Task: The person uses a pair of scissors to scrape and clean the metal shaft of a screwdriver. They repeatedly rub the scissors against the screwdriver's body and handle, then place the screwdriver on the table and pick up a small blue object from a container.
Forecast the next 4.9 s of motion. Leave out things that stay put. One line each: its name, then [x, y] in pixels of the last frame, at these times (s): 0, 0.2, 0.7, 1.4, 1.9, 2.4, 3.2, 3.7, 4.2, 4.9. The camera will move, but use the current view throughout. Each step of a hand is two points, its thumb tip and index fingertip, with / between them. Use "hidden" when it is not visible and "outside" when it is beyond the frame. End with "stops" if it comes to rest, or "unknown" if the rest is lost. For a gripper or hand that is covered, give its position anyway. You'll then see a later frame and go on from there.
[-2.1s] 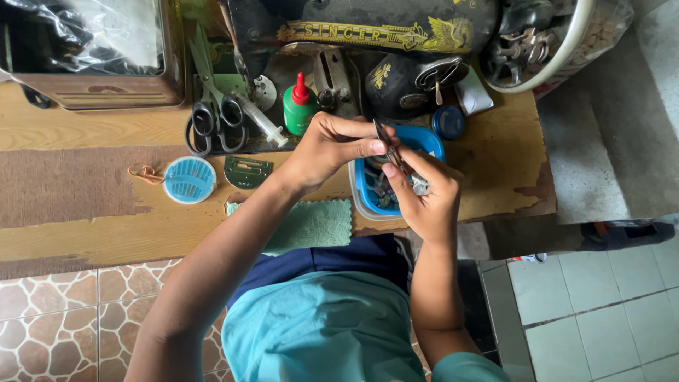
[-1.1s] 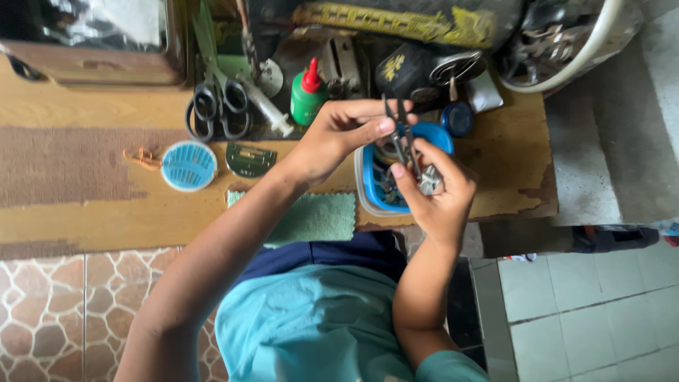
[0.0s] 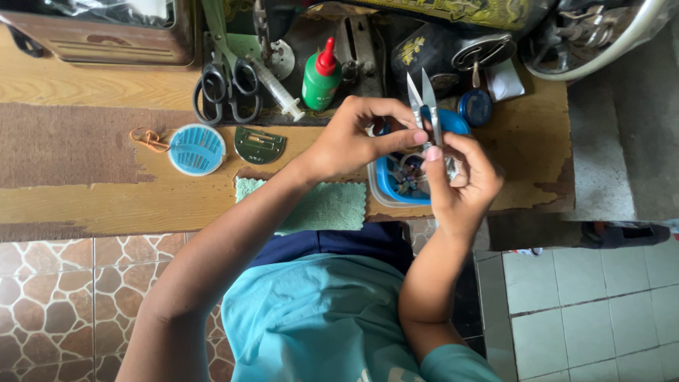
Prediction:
small metal thread snips: [428, 122] [428, 118] [424, 128] [419, 119] [429, 115] [425, 110] [434, 134] [430, 129] [426, 134] [429, 139]
left hand: [420, 141]/[423, 132] [420, 136]/[426, 125] [418, 138]/[432, 125] [418, 126]/[426, 121] [420, 126]/[419, 128] [420, 125]/[420, 126] [428, 152]/[442, 126] [430, 153]/[428, 130] [428, 154]/[416, 140] [427, 147]/[419, 140]
right hand: [433, 149]/[440, 136] [435, 150]/[436, 138] [422, 153]/[438, 141] [432, 147]/[451, 134] [425, 147]/[471, 107] [435, 151]/[485, 120] [417, 157]/[458, 120] [413, 154]/[450, 118] [407, 159]/[434, 124] [416, 155]/[438, 130]

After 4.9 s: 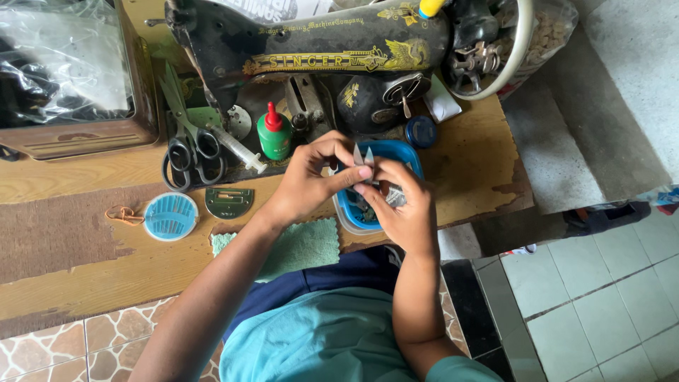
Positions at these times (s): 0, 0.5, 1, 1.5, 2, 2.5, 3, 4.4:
small metal thread snips: [365, 170] [357, 165] [361, 174] [396, 144] [411, 163] [414, 164] [420, 164] [416, 171]
left hand: [366, 176]/[358, 172] [353, 160]/[352, 161] [359, 171]/[363, 163] [398, 146]/[402, 127] [406, 164]/[418, 142] [410, 165]/[417, 141] [413, 166]/[412, 152] [410, 171]/[424, 146]
right hand: [358, 185]/[369, 160] [368, 179]/[369, 166] [368, 184]/[362, 187] [399, 160]/[393, 144] [406, 179]/[413, 158] [405, 176]/[408, 156] [424, 173]/[405, 168] [424, 168]/[407, 171]

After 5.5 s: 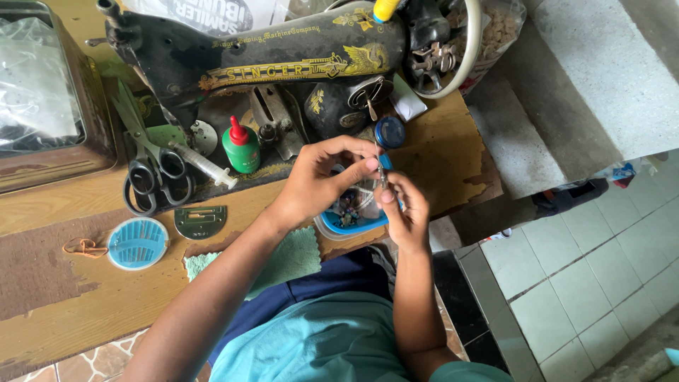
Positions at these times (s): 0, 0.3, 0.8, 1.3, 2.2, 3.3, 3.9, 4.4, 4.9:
small metal thread snips: [381, 172] [393, 173] [389, 167] [380, 162] [359, 153] [356, 156] [354, 156] [353, 155] [357, 161]
left hand: [372, 164]/[377, 151] [376, 171]/[381, 156] [374, 167]/[375, 156] [366, 157]/[365, 142] [355, 141]/[354, 136] [357, 143]/[355, 138] [350, 138]/[351, 135] [351, 137]/[350, 137] [359, 157]/[349, 158]
right hand: [383, 193]/[377, 180] [387, 185]/[392, 180] [388, 185]/[382, 179] [389, 185]/[380, 170] [372, 191]/[375, 171] [356, 198]/[365, 184] [360, 193]/[365, 186] [371, 194]/[387, 172] [357, 196]/[363, 178]

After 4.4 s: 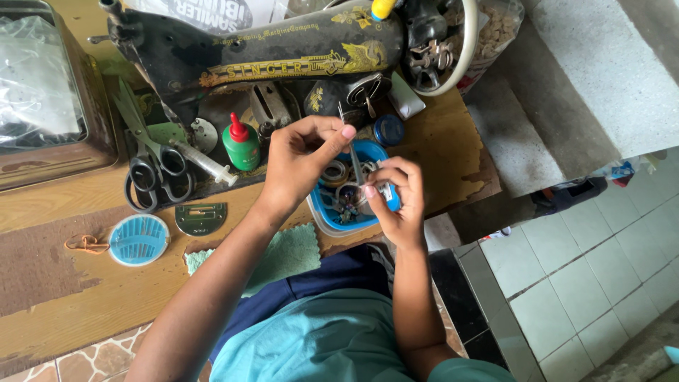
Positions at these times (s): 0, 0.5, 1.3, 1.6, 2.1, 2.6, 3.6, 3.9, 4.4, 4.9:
small metal thread snips: [351, 149] [355, 155] [359, 160] [359, 162] [360, 159] [353, 149] [346, 147] [341, 139] [345, 146] [350, 136]
left hand: [349, 130]/[348, 130] [358, 150]/[347, 151] [359, 154]/[354, 157] [358, 154]/[351, 160] [358, 153]/[355, 156] [343, 133]/[346, 138] [352, 140]/[336, 132] [344, 130]/[345, 121] [352, 135]/[359, 144] [349, 130]/[353, 129]
right hand: [370, 188]/[386, 165] [356, 190]/[361, 172] [353, 186]/[350, 178] [350, 187]/[349, 182] [350, 187]/[351, 177] [349, 188]/[355, 161] [345, 186]/[352, 149] [349, 180]/[353, 146] [346, 180]/[344, 171] [352, 170]/[357, 147]

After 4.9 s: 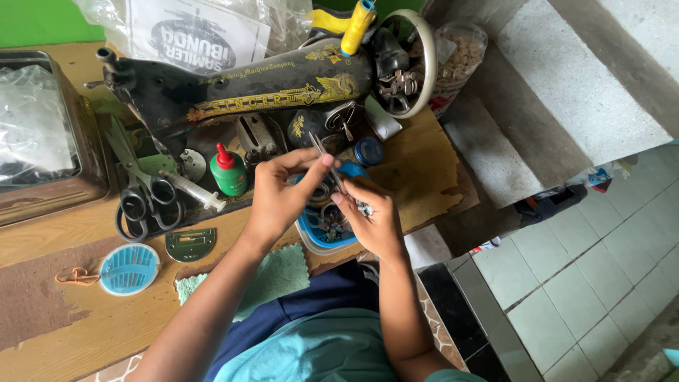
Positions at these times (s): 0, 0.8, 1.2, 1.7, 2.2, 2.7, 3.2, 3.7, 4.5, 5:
small metal thread snips: [330, 167] [329, 179] [330, 180] [331, 178] [308, 162] [291, 162] [295, 162] [310, 176] [309, 177] [316, 171]
left hand: [328, 161]/[332, 160] [332, 174]/[339, 167] [332, 176]/[341, 169] [332, 176]/[340, 162] [307, 152]/[314, 141] [292, 144]/[293, 141] [303, 149]/[300, 144] [308, 157]/[311, 157] [311, 162]/[323, 153] [321, 173]/[333, 163]
right hand: [335, 197]/[338, 176] [325, 208]/[331, 200] [323, 210]/[334, 206] [322, 209]/[332, 202] [327, 206]/[366, 148] [321, 213]/[339, 153] [316, 214]/[330, 156] [310, 217]/[318, 208] [324, 199]/[321, 185] [328, 200]/[328, 205]

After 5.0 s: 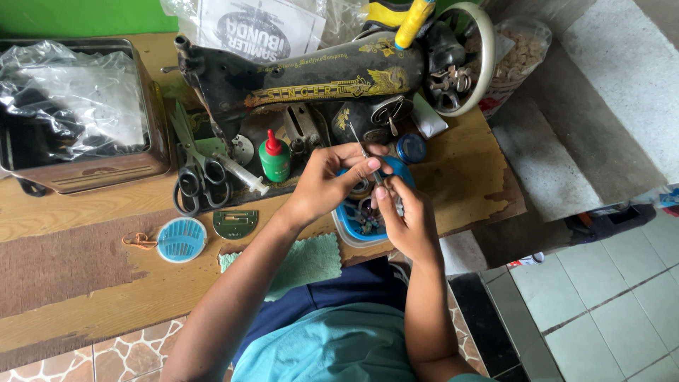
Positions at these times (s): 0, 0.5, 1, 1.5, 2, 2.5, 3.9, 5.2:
small metal thread snips: [368, 159] [349, 145] [335, 139] [334, 141] [348, 143] [351, 146] [344, 145] [344, 144]
left hand: [375, 161]/[386, 152] [356, 141]/[365, 144] [344, 133]/[358, 142] [322, 128]/[353, 134] [352, 141]/[356, 144] [357, 145]/[358, 142] [348, 144]/[356, 138] [343, 136]/[365, 133]
right hand: [377, 189]/[376, 194] [370, 194]/[393, 146] [366, 201]/[385, 147] [365, 203]/[378, 153] [365, 204]/[378, 157] [386, 201]/[388, 144] [362, 242]/[381, 149] [339, 220]/[358, 157]

